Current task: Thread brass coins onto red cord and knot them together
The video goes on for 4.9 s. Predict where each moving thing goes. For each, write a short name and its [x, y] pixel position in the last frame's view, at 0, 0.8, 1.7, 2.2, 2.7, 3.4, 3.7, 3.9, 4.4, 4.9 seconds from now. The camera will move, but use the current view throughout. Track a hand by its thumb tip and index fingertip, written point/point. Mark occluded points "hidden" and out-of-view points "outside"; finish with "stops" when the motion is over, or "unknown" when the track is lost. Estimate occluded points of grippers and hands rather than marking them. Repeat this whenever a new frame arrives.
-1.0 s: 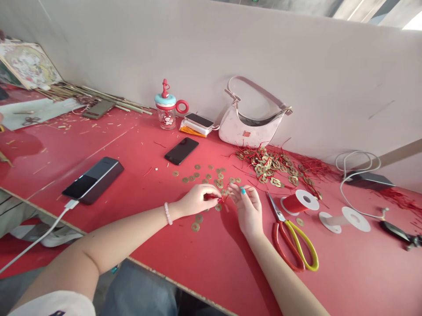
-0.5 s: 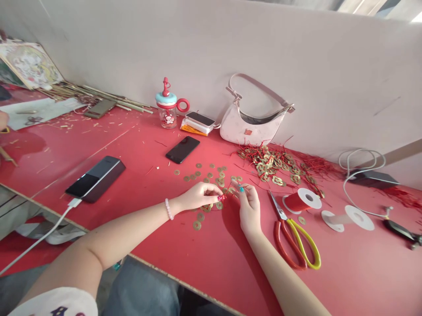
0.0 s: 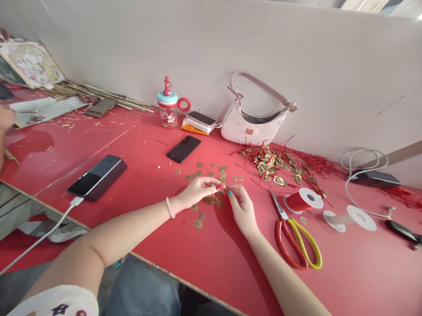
red cord with brass coin charm: [221, 190] [215, 189] [214, 186] [213, 186] [221, 194] [223, 199] [224, 204] [224, 205] [222, 196] [222, 196]
left hand: [221, 187]/[224, 186] [216, 182]/[219, 180] [215, 179]/[217, 179] [217, 179]/[217, 179] [222, 195]/[224, 197] [225, 200]/[227, 202] [224, 206]/[227, 207] [223, 209]/[226, 209] [221, 196]/[223, 195] [220, 196]/[224, 196]
right hand: [229, 192]/[227, 190] [233, 203]/[226, 194] [238, 204]/[229, 196] [235, 207]/[225, 202] [229, 197]/[222, 192] [231, 196]/[226, 195] [233, 195]/[229, 194] [234, 194]/[230, 194] [228, 198]/[228, 197] [227, 199]/[224, 202]

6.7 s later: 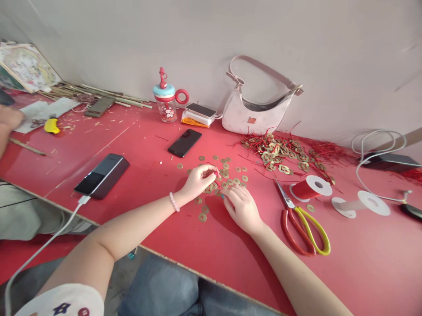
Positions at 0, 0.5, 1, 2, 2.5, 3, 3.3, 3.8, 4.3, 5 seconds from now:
red cord with brass coin charm: [218, 182] [223, 188] [226, 187] [225, 188] [228, 193] [227, 187] [225, 185] [222, 179] [219, 181] [223, 184]
left hand: [216, 174]/[218, 175] [221, 190]/[225, 191] [223, 188]/[229, 187] [223, 186]/[229, 186] [226, 195]/[230, 195] [228, 187]/[232, 187] [223, 181]/[226, 178] [220, 176]/[221, 176] [221, 179]/[223, 178] [223, 181]/[226, 183]
right hand: [227, 196]/[219, 194] [233, 192]/[226, 188] [235, 188]/[228, 184] [231, 190]/[226, 186] [234, 190]/[232, 188] [231, 188]/[229, 188] [228, 195]/[221, 193] [257, 180]/[248, 184] [219, 195]/[222, 207] [221, 194]/[223, 208]

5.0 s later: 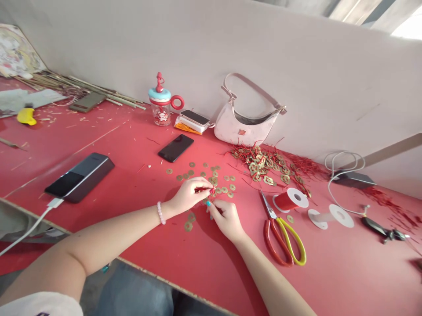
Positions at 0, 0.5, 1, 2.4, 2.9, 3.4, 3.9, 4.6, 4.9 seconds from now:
left hand: [212, 189]/[214, 191] [211, 193]/[215, 194] [212, 197]/[217, 197] [210, 186]/[216, 184] [211, 185]/[215, 183] [211, 181]/[213, 180] [209, 180]/[212, 181] [209, 183]/[211, 182] [213, 195]/[216, 197]
right hand: [209, 202]/[210, 216] [213, 199]/[213, 201] [219, 197]/[217, 197] [215, 198]/[220, 186] [222, 198]/[220, 192] [222, 202]/[217, 197] [219, 207]/[213, 201] [221, 205]/[214, 198] [222, 196]/[218, 189]

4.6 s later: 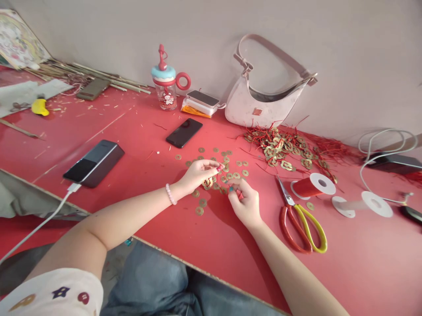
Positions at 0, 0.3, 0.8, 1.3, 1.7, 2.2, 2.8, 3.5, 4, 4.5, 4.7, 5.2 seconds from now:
red cord with brass coin charm: [216, 176] [225, 181] [226, 180] [225, 188] [226, 189] [224, 182] [225, 182] [225, 188] [226, 187] [223, 182] [219, 177] [221, 179]
left hand: [221, 169]/[222, 167] [225, 181]/[228, 182] [225, 178]/[228, 178] [226, 187]/[230, 187] [227, 190]/[230, 191] [223, 182]/[227, 179] [223, 183]/[227, 182] [225, 191]/[228, 191] [225, 191]/[229, 191] [222, 184]/[225, 181] [219, 174]/[223, 173] [219, 176]/[225, 176]
right hand: [233, 191]/[226, 184] [235, 181]/[230, 174] [234, 182]/[230, 179] [239, 179]/[235, 179] [242, 177]/[241, 176] [230, 185]/[227, 183] [231, 182]/[229, 180] [232, 182]/[231, 180] [233, 182]/[234, 177] [229, 187]/[227, 178] [228, 188]/[225, 181] [232, 186]/[224, 182]

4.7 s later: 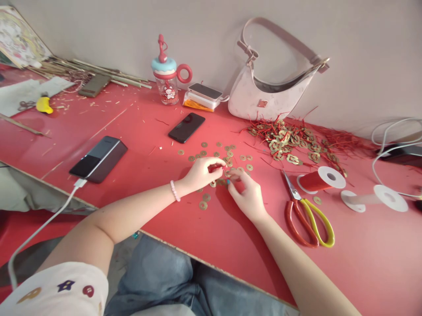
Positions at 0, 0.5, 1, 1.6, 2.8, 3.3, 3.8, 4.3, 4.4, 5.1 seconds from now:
left hand: [222, 169]/[226, 167] [223, 171]/[229, 171] [225, 175]/[231, 172] [227, 175]/[232, 175] [230, 174]/[234, 173] [227, 167]/[229, 168] [223, 167]/[226, 169] [226, 169]/[229, 170] [227, 170]/[230, 171] [229, 176]/[233, 176]
right hand: [232, 183]/[228, 175] [236, 180]/[228, 177] [236, 177]/[233, 174] [233, 179]/[230, 178] [230, 180]/[226, 180] [242, 178]/[235, 173] [250, 172]/[244, 173] [223, 184]/[225, 197] [222, 183]/[224, 196] [229, 178]/[231, 182]

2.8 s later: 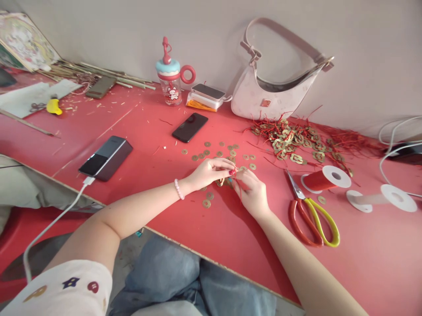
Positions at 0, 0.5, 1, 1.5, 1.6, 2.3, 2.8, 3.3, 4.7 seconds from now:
left hand: [233, 172]/[237, 172] [230, 166]/[232, 167] [226, 166]/[229, 168] [230, 168]/[232, 169] [230, 169]/[233, 170] [232, 175]/[236, 175] [230, 175]/[235, 176] [232, 177]/[235, 177] [236, 178]/[240, 180]
right hand: [233, 179]/[229, 179] [245, 176]/[238, 172] [253, 171]/[247, 172] [226, 182]/[228, 196] [225, 182]/[227, 195] [232, 177]/[234, 180] [234, 178]/[235, 176] [234, 178]/[236, 177] [250, 167]/[253, 169]

